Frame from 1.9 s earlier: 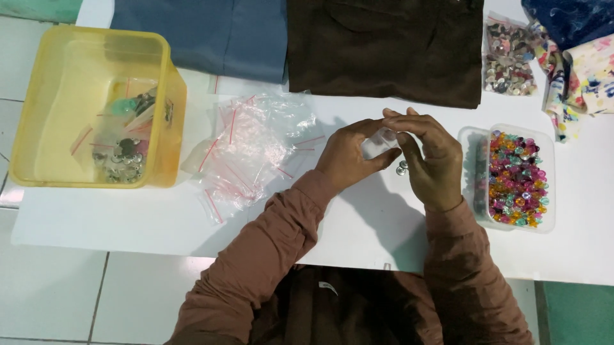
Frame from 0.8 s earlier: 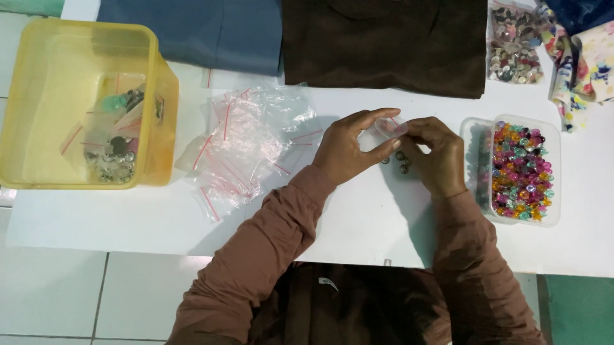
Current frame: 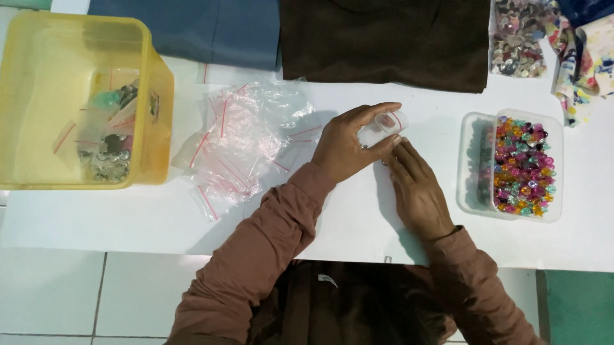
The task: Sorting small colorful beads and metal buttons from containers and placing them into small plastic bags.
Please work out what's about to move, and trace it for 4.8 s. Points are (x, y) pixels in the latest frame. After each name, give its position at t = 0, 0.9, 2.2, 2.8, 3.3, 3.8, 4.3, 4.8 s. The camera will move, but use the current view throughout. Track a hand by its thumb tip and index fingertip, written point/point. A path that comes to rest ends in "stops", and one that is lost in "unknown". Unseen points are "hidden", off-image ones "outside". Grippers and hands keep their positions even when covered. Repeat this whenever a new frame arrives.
small clear zip bag with red seal: (381, 127) (383, 131) (385, 131) (385, 133) (369, 117) (374, 121) (379, 130) (382, 131)
small metal button: (403, 167) (403, 167) (391, 164) (419, 126) hidden hidden hidden hidden
left hand: (398, 138)/(400, 104) (398, 142)/(402, 110) (399, 143)/(402, 109) (400, 145)/(403, 113) (361, 104)/(389, 93) (380, 111)/(383, 106) (391, 126)/(388, 116) (386, 121)/(385, 116)
right hand: (394, 171)/(385, 151) (415, 133)/(412, 125) (393, 163)/(390, 163) (421, 115)/(422, 112) (386, 126)/(386, 111) (389, 123)/(388, 120) (394, 121)/(395, 119) (395, 120)/(396, 120)

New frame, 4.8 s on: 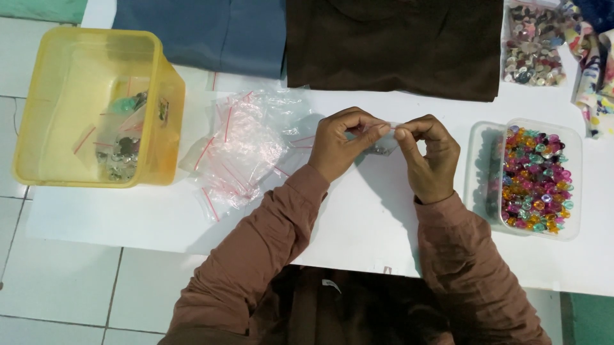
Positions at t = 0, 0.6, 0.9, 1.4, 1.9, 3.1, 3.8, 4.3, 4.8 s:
small clear zip bag with red seal: (384, 138) (383, 138) (387, 135) (386, 135) (384, 122) (309, 121) (98, 128) (117, 134) (117, 134)
left hand: (387, 128)/(387, 123) (388, 131)/(388, 125) (385, 125)/(385, 120) (385, 125)/(383, 122) (371, 111)/(372, 108) (275, 162)/(263, 124) (73, 145)/(92, 138) (100, 139)/(117, 134) (286, 166)/(282, 129)
right hand: (398, 127)/(399, 127) (395, 130)/(398, 130) (404, 124)/(406, 126) (402, 126)/(404, 126) (370, 145)/(380, 133) (318, 120)/(337, 108) (95, 108)/(116, 113) (125, 133)/(110, 96) (377, 191)/(379, 159)

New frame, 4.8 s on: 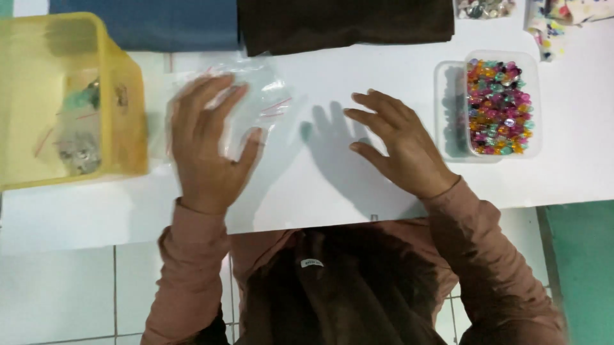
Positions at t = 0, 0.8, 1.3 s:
left hand: (254, 126)/(243, 90) (476, 152)/(484, 159) (479, 151)/(483, 163)
right hand: (353, 145)/(349, 111) (490, 113)/(481, 109) (476, 93)/(468, 78)

